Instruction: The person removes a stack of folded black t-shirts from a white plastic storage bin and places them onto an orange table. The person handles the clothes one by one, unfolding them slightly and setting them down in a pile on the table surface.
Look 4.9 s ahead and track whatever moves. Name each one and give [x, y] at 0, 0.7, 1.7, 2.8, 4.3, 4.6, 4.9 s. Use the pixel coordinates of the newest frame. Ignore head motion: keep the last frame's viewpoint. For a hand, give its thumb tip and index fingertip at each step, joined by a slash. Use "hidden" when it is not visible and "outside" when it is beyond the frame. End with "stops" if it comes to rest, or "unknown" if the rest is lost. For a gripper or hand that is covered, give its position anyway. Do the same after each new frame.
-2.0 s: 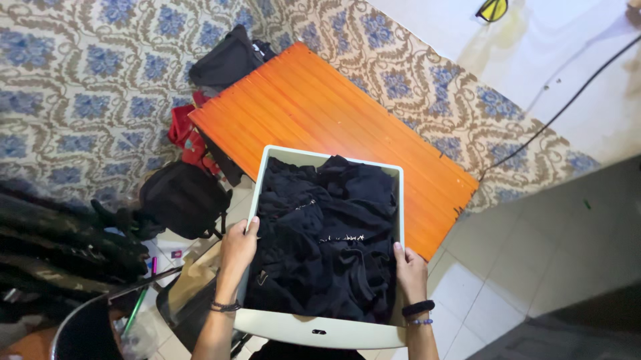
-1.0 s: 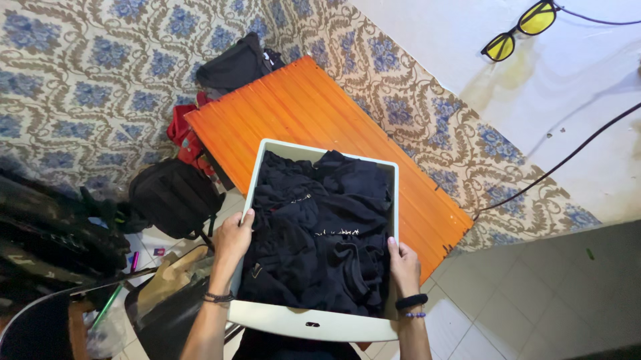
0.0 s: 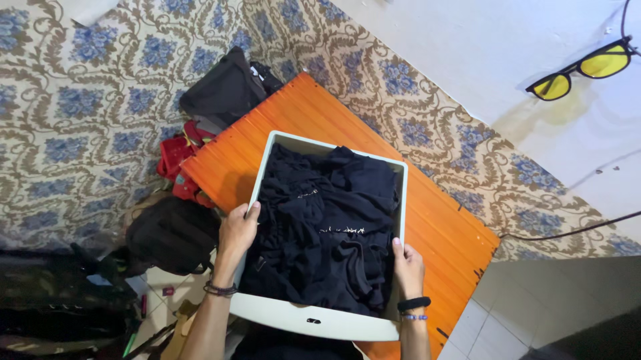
white plastic storage bin: [324, 236] [322, 223] [302, 178] [283, 120] [287, 115] [284, 115] [284, 108]
black t-shirt with portrait and white lettering: [345, 223] [342, 212] [322, 177] [301, 121] [304, 116] [302, 117] [301, 99]
left hand: [257, 202]/[253, 218] [255, 189]/[250, 205] [257, 125]/[250, 138] [250, 60]/[241, 74] [251, 50]/[242, 52] [247, 61]/[235, 42] [265, 111]/[250, 86]
right hand: [397, 239]/[398, 259] [392, 227]/[392, 245] [361, 209]/[354, 226] [330, 148]/[324, 161] [328, 140]/[323, 153] [323, 147]/[324, 167] [295, 152]/[322, 146]

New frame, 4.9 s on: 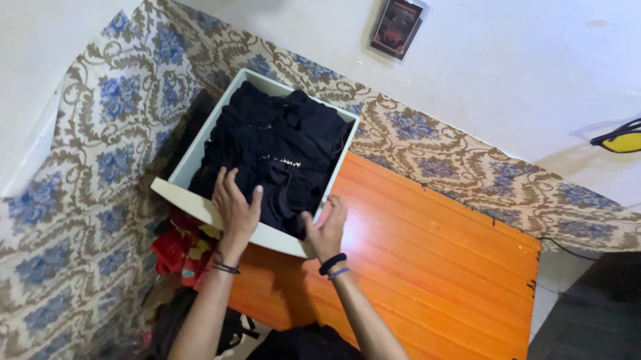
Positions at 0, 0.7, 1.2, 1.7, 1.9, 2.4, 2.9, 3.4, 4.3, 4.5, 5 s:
black t-shirt with gray-white graphic: hidden [289, 188] [289, 188] [289, 188] [289, 188] [294, 203] [327, 172] [442, 205] [398, 241] [423, 223] [456, 244]
left hand: [259, 187]/[233, 168] [265, 190]/[246, 175] [258, 186]/[248, 178] [276, 205]/[272, 191] [275, 205]/[274, 198] [269, 202]/[264, 196] [297, 213]/[282, 181] [292, 197]/[298, 178] [378, 249]/[409, 236] [387, 253]/[400, 227] [412, 209]/[425, 194]
right hand: [306, 214]/[330, 198] [304, 223]/[312, 209] [305, 220]/[312, 207] [292, 211]/[307, 196] [292, 206]/[303, 197] [318, 190]/[319, 198] [378, 147]/[365, 152] outside [453, 208]/[447, 201] [488, 219]/[485, 207] [600, 279]/[578, 280]

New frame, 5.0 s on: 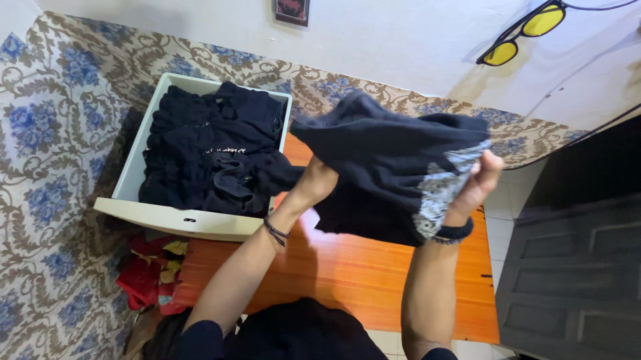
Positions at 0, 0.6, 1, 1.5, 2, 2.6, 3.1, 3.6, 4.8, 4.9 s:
black t-shirt with gray-white graphic: [391, 172] [381, 176] [423, 182] [422, 191] [385, 208] [411, 197] [395, 211] [461, 194] [497, 167] [481, 169]
left hand: [346, 154]/[354, 138] [407, 115]/[411, 115] [403, 150]/[398, 151] [413, 187]/[404, 172] [421, 183]/[425, 180] [381, 205]/[377, 200] [365, 188]/[369, 159] [426, 145]/[437, 123] [514, 150]/[512, 144] [500, 153]/[497, 147]
right hand: [486, 148]/[472, 155] [419, 153]/[425, 149] [476, 144]/[481, 152] [467, 153]/[473, 163] [421, 195]/[431, 158] [485, 169]/[492, 176] [475, 244]/[471, 224] [590, 183]/[596, 177] [539, 184]/[537, 171] [518, 184]/[514, 174]

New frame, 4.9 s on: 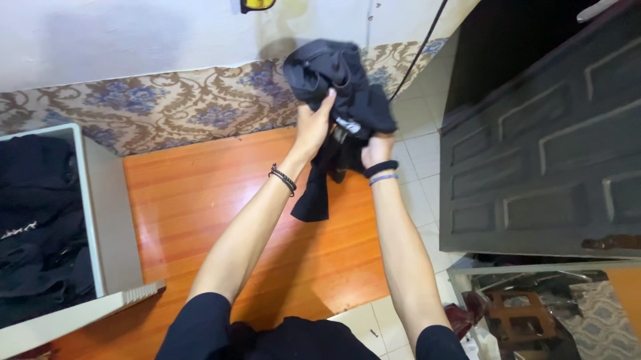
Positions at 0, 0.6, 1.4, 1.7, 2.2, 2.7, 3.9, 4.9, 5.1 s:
black t-shirt with gray-white graphic: [339, 112] [333, 150] [305, 157] stops
plain charcoal t-shirt: [38, 269] [38, 269] [38, 269] [38, 269] [36, 267] outside outside outside outside
left hand: [334, 94]/[333, 86] [323, 168]/[309, 144] [192, 190]/[187, 176] [91, 231]/[87, 220] [27, 274]/[13, 270] outside outside [75, 258]/[61, 215] [80, 262]/[4, 227]
right hand: [380, 112]/[376, 102] [337, 169]/[348, 153] [239, 174]/[243, 169] [180, 207]/[179, 200] [120, 234]/[119, 225] [21, 286]/outside outside [113, 214]/[99, 202] [112, 183]/[100, 177]

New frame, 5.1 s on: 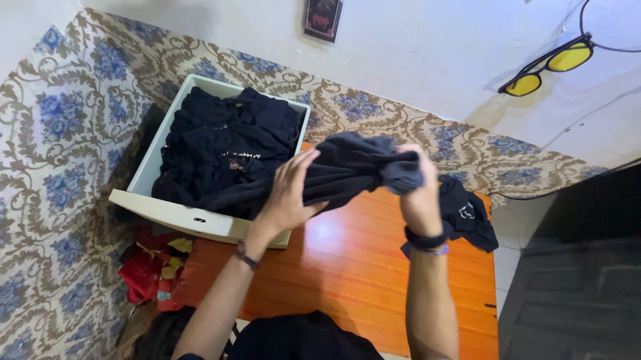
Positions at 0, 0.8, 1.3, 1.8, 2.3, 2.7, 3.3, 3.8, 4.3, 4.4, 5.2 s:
plain charcoal t-shirt: [340, 172] [397, 188] [430, 224] [506, 222] [467, 204] [464, 205] [460, 204] [448, 198] stops
black t-shirt with beige graphic: hidden hidden hidden hidden hidden hidden hidden [205, 156] [205, 156] [204, 155] [243, 163]
left hand: [327, 202]/[317, 155] [372, 167]/[369, 143] [424, 215]/[423, 188] [447, 242]/[443, 210] [450, 232]/[440, 208] [434, 235]/[423, 215] [390, 217]/[385, 203] [292, 179]/[296, 170] [202, 179]/[189, 159] [198, 177]/[190, 163] [251, 176]/[247, 171]
right hand: [397, 166]/[398, 158] [422, 219]/[445, 171] [434, 232]/[458, 218] [518, 235]/[545, 240] [450, 218]/[480, 200] [433, 227]/[466, 201] [436, 221]/[476, 207] [341, 191]/[362, 164] [260, 191]/[260, 167] [261, 192]/[262, 167] [252, 195]/[270, 156]

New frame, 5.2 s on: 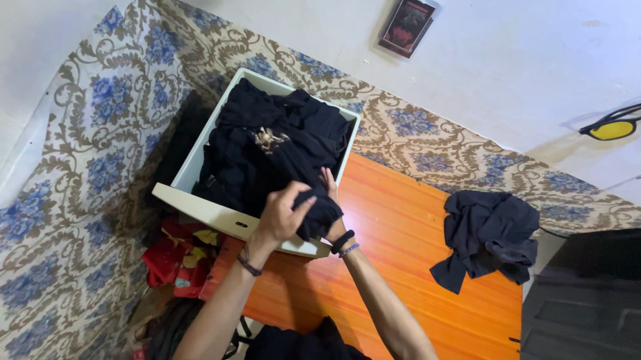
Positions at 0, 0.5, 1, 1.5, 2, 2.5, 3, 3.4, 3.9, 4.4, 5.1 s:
black t-shirt with beige graphic: [295, 175] [328, 197] [409, 218] [428, 201] [409, 195] [381, 176] [378, 169] stops
black t-shirt with portrait and white lettering: [319, 150] [319, 150] [319, 150] [319, 150] [319, 150] [319, 150] [299, 165] [284, 167] [279, 166] [308, 182] [409, 195]
left hand: [314, 197]/[309, 190] [292, 198]/[294, 169] [312, 168]/[312, 152] [415, 182]/[414, 159] [377, 204]/[375, 175] [355, 188]/[356, 171] [300, 173]/[304, 162] [259, 171]/[259, 167] [255, 146]/[257, 142] [308, 135]/[316, 122] [300, 181]/[303, 149]
right hand: [305, 212]/[326, 172] [335, 212]/[334, 194] [423, 218]/[427, 198] [408, 219]/[434, 186] [418, 199]/[419, 193] [375, 193]/[394, 189] [373, 185]/[398, 168] [320, 190]/[330, 168] [293, 196]/[303, 168] [344, 153]/[332, 149] [527, 175]/[511, 171]

